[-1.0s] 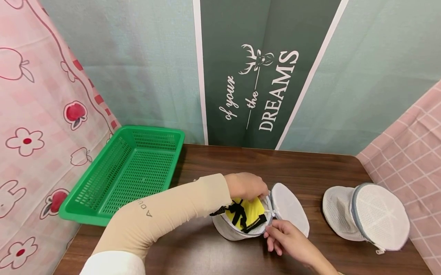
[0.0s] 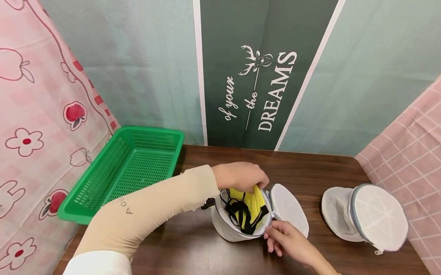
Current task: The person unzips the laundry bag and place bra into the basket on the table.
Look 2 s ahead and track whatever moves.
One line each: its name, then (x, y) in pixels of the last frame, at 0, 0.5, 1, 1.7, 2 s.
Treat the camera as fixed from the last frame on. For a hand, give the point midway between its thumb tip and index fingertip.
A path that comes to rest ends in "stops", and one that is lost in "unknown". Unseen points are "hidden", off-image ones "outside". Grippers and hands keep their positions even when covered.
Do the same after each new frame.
yellow bra with black straps: (247, 206) (256, 197) (255, 182) (228, 139) (204, 128)
left hand: (259, 194) (264, 182) (260, 161) (226, 122) (199, 114)

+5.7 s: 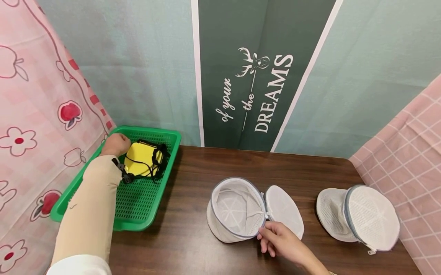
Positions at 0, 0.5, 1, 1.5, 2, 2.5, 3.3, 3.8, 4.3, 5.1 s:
white mesh laundry bag: (237, 210) (236, 209) (236, 210) (237, 209) (236, 209) (236, 209) (237, 209) (238, 207) (238, 202) (238, 188)
left hand: (126, 144) (136, 132) (159, 127) (180, 144) (193, 166) (206, 199) (222, 215) (224, 214) (224, 208) (224, 191)
right hand: (265, 239) (265, 239) (265, 238) (265, 238) (265, 238) (264, 238) (264, 238) (264, 234) (263, 226) (261, 209)

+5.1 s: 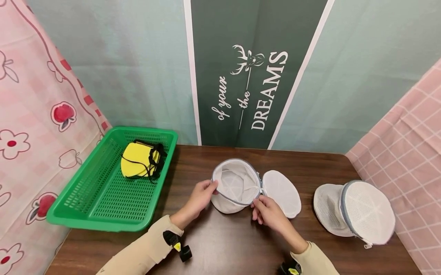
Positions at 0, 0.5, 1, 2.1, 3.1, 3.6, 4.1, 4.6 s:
white mesh laundry bag: (236, 186) (236, 175) (235, 168) (234, 160) stops
left hand: (222, 189) (223, 178) (221, 170) (221, 162) stops
right hand: (258, 206) (258, 192) (257, 182) (257, 171) (262, 171) (273, 175) (300, 178) (335, 186)

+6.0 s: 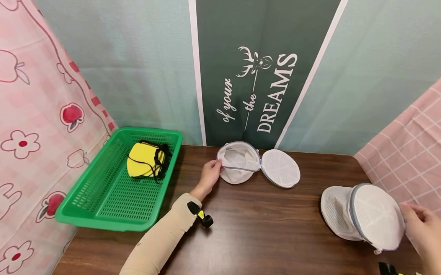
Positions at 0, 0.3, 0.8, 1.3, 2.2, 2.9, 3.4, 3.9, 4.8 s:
white mesh laundry bag: (366, 215) (365, 216) hidden hidden (311, 207) (285, 208) (274, 208) (266, 206) (256, 202)
left hand: (227, 164) (227, 164) (227, 164) (227, 164) (227, 163) (228, 163) (229, 168) (240, 195) (240, 201)
right hand: (412, 209) (412, 219) unknown

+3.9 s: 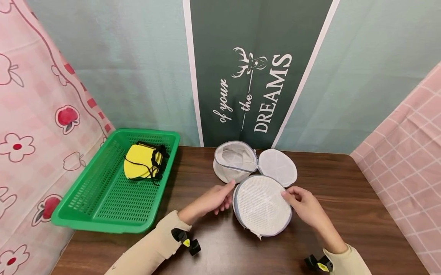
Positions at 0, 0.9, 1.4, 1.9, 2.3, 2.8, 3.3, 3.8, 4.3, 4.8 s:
white mesh laundry bag: (263, 205) (252, 202) (250, 202) (249, 201) (250, 201) stops
left hand: (237, 195) (237, 201) (236, 199) (236, 197) (237, 195) (240, 197) (241, 198) (239, 198) (245, 211) (253, 230)
right hand: (289, 197) (276, 191) (280, 189) (282, 213) (265, 243) (260, 243) (264, 241) (268, 240) stops

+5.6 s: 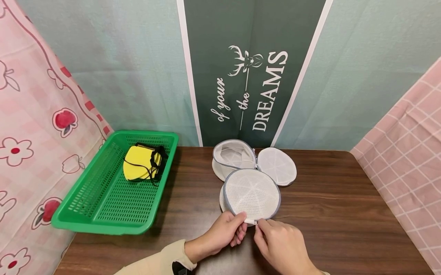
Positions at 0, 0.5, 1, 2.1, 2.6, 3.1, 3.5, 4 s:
right hand: (268, 237) (272, 237) (282, 232) (296, 220) (297, 215) (297, 209) (295, 202) (295, 201)

